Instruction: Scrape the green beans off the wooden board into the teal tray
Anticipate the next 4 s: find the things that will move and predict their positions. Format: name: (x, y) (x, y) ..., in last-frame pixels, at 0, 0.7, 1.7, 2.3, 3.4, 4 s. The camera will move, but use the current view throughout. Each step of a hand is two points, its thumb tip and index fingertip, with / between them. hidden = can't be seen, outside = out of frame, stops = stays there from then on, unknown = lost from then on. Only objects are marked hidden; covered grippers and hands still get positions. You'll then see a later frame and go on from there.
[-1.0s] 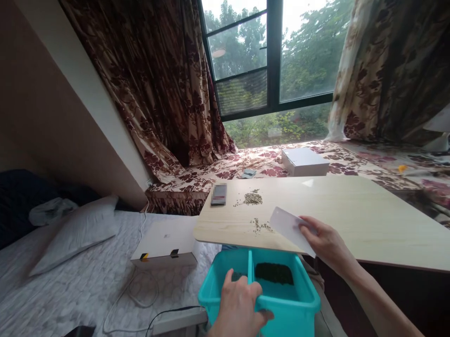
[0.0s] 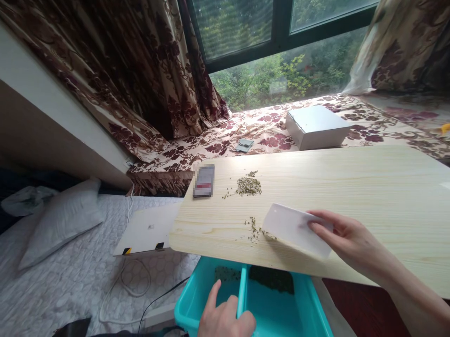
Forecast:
white plastic scraper: (297, 230) (303, 236) (309, 248) (299, 235) (303, 249) (304, 247)
left hand: (235, 318)/(241, 327) outside/(244, 334) outside/(244, 334) outside/(244, 333) outside/(242, 334) outside/(242, 336)
right hand: (308, 221)/(301, 217) (312, 227)/(306, 223) (315, 241)/(312, 237) (313, 230)/(306, 224) (313, 242)/(307, 237) (314, 241)/(306, 233)

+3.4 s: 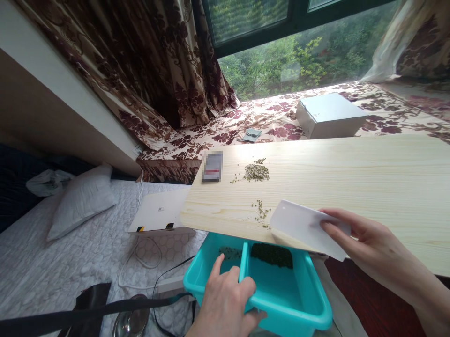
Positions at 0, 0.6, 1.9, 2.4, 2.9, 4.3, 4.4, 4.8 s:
white plastic scraper: (309, 228) (310, 227) (313, 234) (304, 230) (292, 238) (321, 225) (321, 223) (319, 221)
left hand: (258, 315)/(248, 299) (258, 315)/(248, 300) (260, 314)/(248, 299) (259, 317)/(246, 297) (252, 313)/(241, 297) (268, 327)/(254, 303) (268, 326)/(253, 303) (268, 323)/(253, 300)
right hand: (320, 222)/(313, 219) (321, 221)/(312, 215) (324, 229)/(317, 225) (313, 224)/(305, 221) (304, 229)/(296, 227) (336, 220)/(325, 214) (336, 217)/(325, 212) (334, 213)/(324, 210)

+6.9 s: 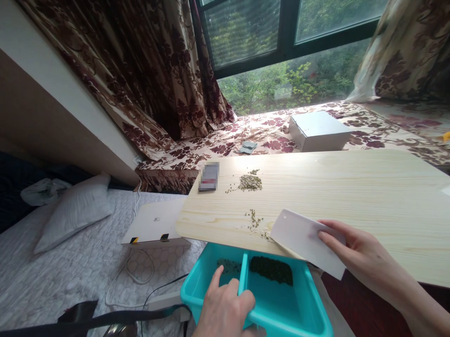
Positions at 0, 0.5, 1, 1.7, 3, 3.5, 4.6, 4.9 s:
white plastic scraper: (307, 242) (303, 241) (303, 236) (301, 241) (294, 246) (300, 245) (291, 237) (288, 240)
teal two-compartment tray: (253, 289) (253, 289) (253, 289) (252, 289) (247, 289) (245, 288) (243, 286) (242, 287)
left hand: outside/(244, 312) outside/(244, 311) outside/(245, 313) (259, 336)/(245, 311) (253, 330)/(241, 311) (251, 330)/(240, 314) (246, 327)/(236, 310) (245, 328)/(236, 312)
right hand: (316, 231)/(310, 229) (312, 232)/(306, 229) (311, 228)/(306, 227) (309, 231)/(303, 229) (302, 238)/(298, 237) (309, 235)/(302, 233) (298, 229)/(292, 226) (296, 231)/(290, 228)

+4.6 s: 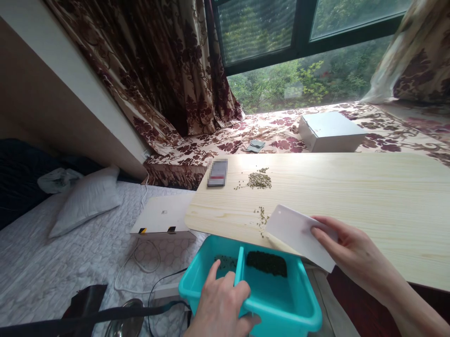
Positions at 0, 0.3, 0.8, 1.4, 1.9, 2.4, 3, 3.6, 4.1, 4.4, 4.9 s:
white plastic scraper: (301, 236) (298, 238) (293, 239) (281, 241) (300, 249) (304, 219) (293, 230) (300, 233) (297, 237) (299, 240) (300, 242)
left hand: (252, 321)/(242, 304) (251, 321)/(242, 305) (249, 318)/(239, 302) (245, 314)/(236, 301) (253, 325)/(244, 307) (254, 325)/(242, 305) (256, 326)/(245, 303) (257, 333)/(245, 305) stops
right hand: (310, 228)/(303, 226) (307, 230)/(300, 227) (302, 229)/(294, 227) (292, 234)/(283, 231) (313, 243)/(306, 239) (314, 209)/(307, 208) (301, 218)/(295, 217) (310, 222)/(303, 221) (306, 225)/(299, 221) (308, 229)/(303, 226) (308, 230)/(304, 228)

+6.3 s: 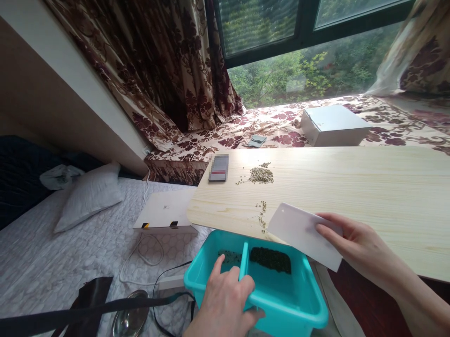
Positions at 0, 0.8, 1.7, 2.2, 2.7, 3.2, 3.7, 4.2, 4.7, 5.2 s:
white plastic scraper: (304, 235) (302, 233) (299, 235) (280, 243) (294, 240) (307, 237) (301, 234) (297, 236) (290, 242) (297, 240)
teal two-compartment tray: (254, 276) (253, 274) (250, 275) (245, 270) (245, 267) (254, 272) stops
small scatter of green beans: (262, 217) (261, 216) (261, 215) (260, 208) (262, 212) (264, 216) (262, 216) (262, 213) stops
left hand: (258, 315)/(247, 297) (258, 314)/(247, 296) (253, 310)/(245, 294) (248, 302)/(240, 285) (255, 298)/(245, 285) (263, 315)/(248, 293) (262, 316)/(250, 295) (260, 311)/(250, 292) stops
right hand: (312, 225)/(307, 224) (314, 224)/(308, 222) (309, 226)/(303, 223) (291, 228)/(282, 225) unknown

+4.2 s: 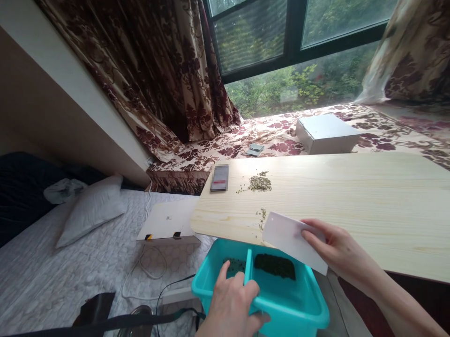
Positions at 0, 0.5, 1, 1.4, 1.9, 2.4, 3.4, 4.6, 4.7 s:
white plastic scraper: (295, 242) (290, 248) (296, 246) (295, 247) (294, 241) (301, 232) (299, 242) (299, 245) (298, 245)
right hand: (303, 229)/(296, 227) (300, 235)/(293, 234) (304, 234)/(297, 231) (301, 234)/(296, 232) (300, 232)/(294, 230) (311, 224)/(305, 221) (308, 229)/(301, 229) (307, 234)/(298, 230) (305, 234)/(297, 231)

